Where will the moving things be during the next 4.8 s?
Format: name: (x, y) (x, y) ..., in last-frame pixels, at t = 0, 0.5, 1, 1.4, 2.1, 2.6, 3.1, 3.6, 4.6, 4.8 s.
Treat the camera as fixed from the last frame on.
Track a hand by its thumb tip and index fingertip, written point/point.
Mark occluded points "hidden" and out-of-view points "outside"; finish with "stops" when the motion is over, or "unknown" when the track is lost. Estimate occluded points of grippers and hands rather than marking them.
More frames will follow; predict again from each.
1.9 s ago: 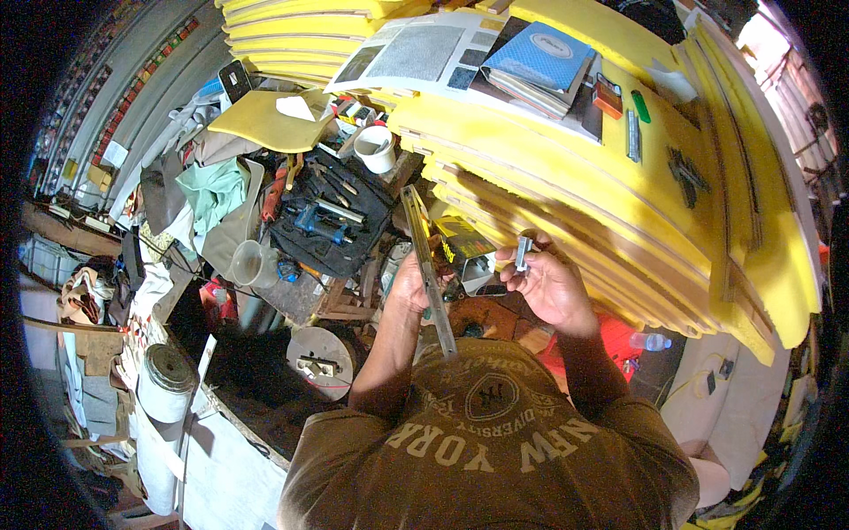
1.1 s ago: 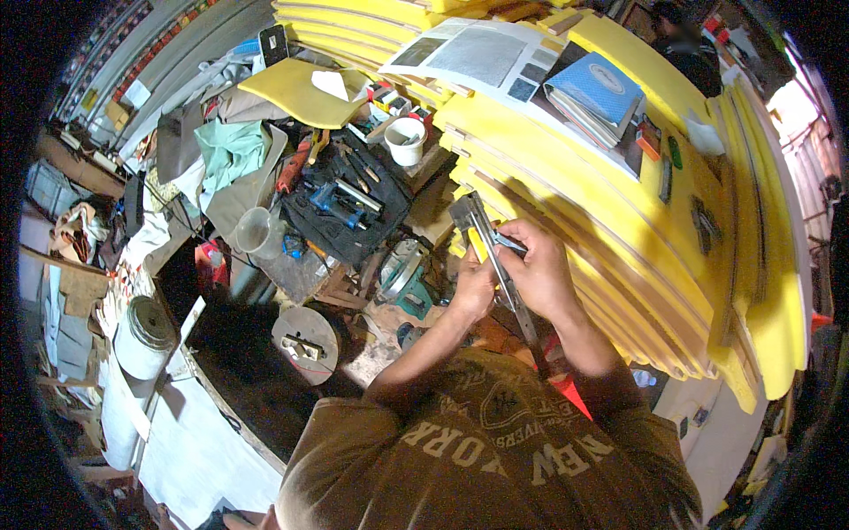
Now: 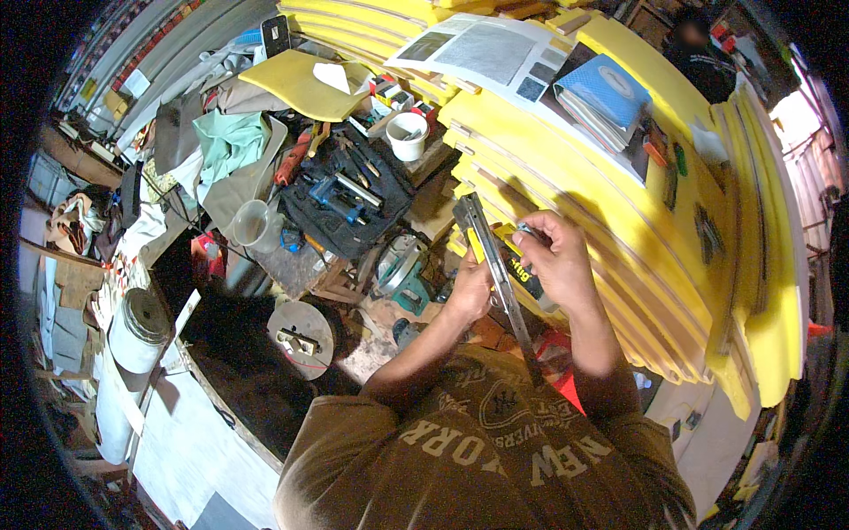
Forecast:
yellow and metal staple gun: (490, 257) (456, 251) (467, 272) (461, 275) (444, 253) (388, 263) (402, 263) (412, 258) (430, 246) (435, 252)
black and yellow staple box: (520, 272) (496, 250) (502, 265) (495, 263) (485, 260) (428, 260) (443, 261) (457, 262) (477, 246) (481, 246)
short staple strip: (527, 231) (574, 256) (523, 263) hidden hidden hidden hidden hidden hidden hidden
bunch of staple strips: (707, 231) (707, 231) (707, 231) (707, 231) (707, 231) (707, 231) (707, 231) (704, 223) (703, 205) (570, 220)
left hand: (497, 251)/(500, 245) (464, 237)/(477, 234) (468, 249)/(484, 246) (476, 254)/(493, 249) (447, 253)/(462, 252) (399, 243)/(418, 242) (408, 243)/(426, 248) (416, 240)/(434, 248) (435, 228)/(451, 230) (451, 229)/(461, 233)
right hand: (519, 236)/(522, 229) (581, 252)/(573, 239) (527, 276)/(527, 253) (531, 288)/(539, 256) (547, 220)/(533, 216) (568, 262)/(571, 250) (705, 233)/(716, 221) (695, 224)/(706, 219) (702, 220)/(705, 191) (584, 241)/(571, 220)

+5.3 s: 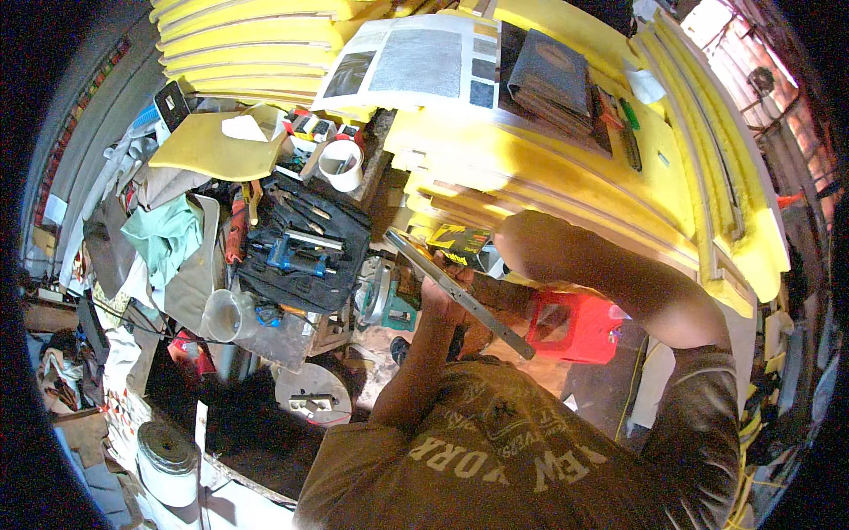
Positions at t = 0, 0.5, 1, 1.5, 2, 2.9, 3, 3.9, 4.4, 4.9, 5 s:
yellow and metal staple gun: (442, 277) (443, 277) (446, 275) (437, 276) (439, 282) (399, 280) (395, 286) (418, 287) (427, 278) (433, 293) (425, 297)
black and yellow staple box: (463, 244) (467, 251) (470, 252) (474, 247) (472, 240) (686, 183) (690, 186) (683, 179) (628, 218) (511, 257) (498, 265)
bunch of staple strips: (518, 235) (482, 246) (479, 247) (480, 241) hidden hidden hidden hidden hidden hidden hidden
left hand: (436, 255)/(443, 257) (434, 253)/(444, 255) (437, 254)/(447, 259) (438, 249)/(454, 247) (440, 263)/(446, 259) (399, 270)/(401, 263) (393, 276)/(396, 269) (422, 277)/(427, 270) (439, 275)/(446, 258) (449, 281)/(455, 256) (441, 286)/(449, 260)
right hand: (514, 256)/(518, 251) (504, 257)/(502, 248) (491, 254)/(486, 237) (476, 277)/(496, 225) (479, 254)/(493, 220) (673, 195)/(692, 185) (677, 192)/(696, 185) (673, 194)/(688, 177) (610, 240)/(636, 206) (508, 283)/(511, 247) (494, 294)/(491, 262)

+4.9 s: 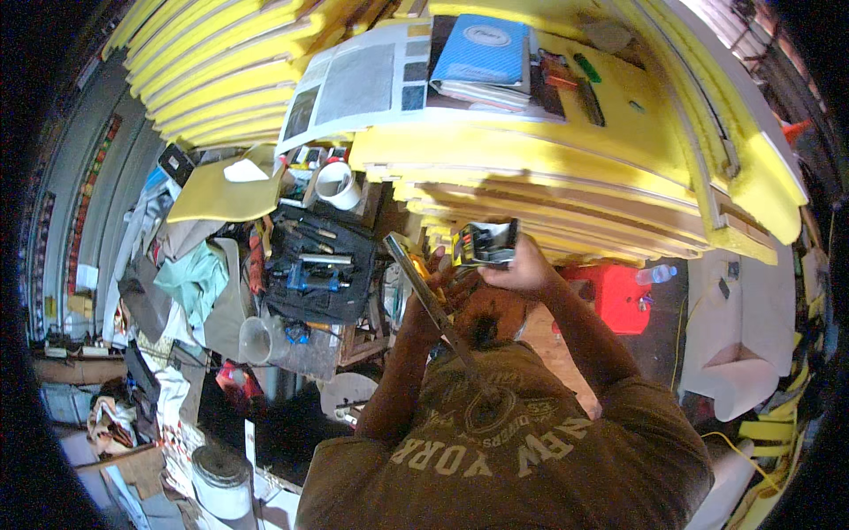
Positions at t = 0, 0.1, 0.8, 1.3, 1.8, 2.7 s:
yellow and metal staple gun: (423, 290) (419, 295) (373, 286) (325, 286) (298, 295) (314, 287)
black and yellow staple box: (484, 244) (472, 254) (417, 272) (377, 264) (336, 259) (349, 257)
long staple strip: hidden hidden hidden hidden (357, 331) (333, 282)
left hand: (434, 277)/(441, 252) (430, 282)/(437, 256) (390, 271)/(389, 246) (326, 267)/(339, 231) (303, 267)/(298, 233) (320, 264)/(318, 228)
right hand: (485, 270)/(482, 234) (473, 283)/(465, 253) (446, 308)/(443, 274) (409, 314)/(391, 300) (403, 347)/(391, 333) (355, 296)/(363, 275)

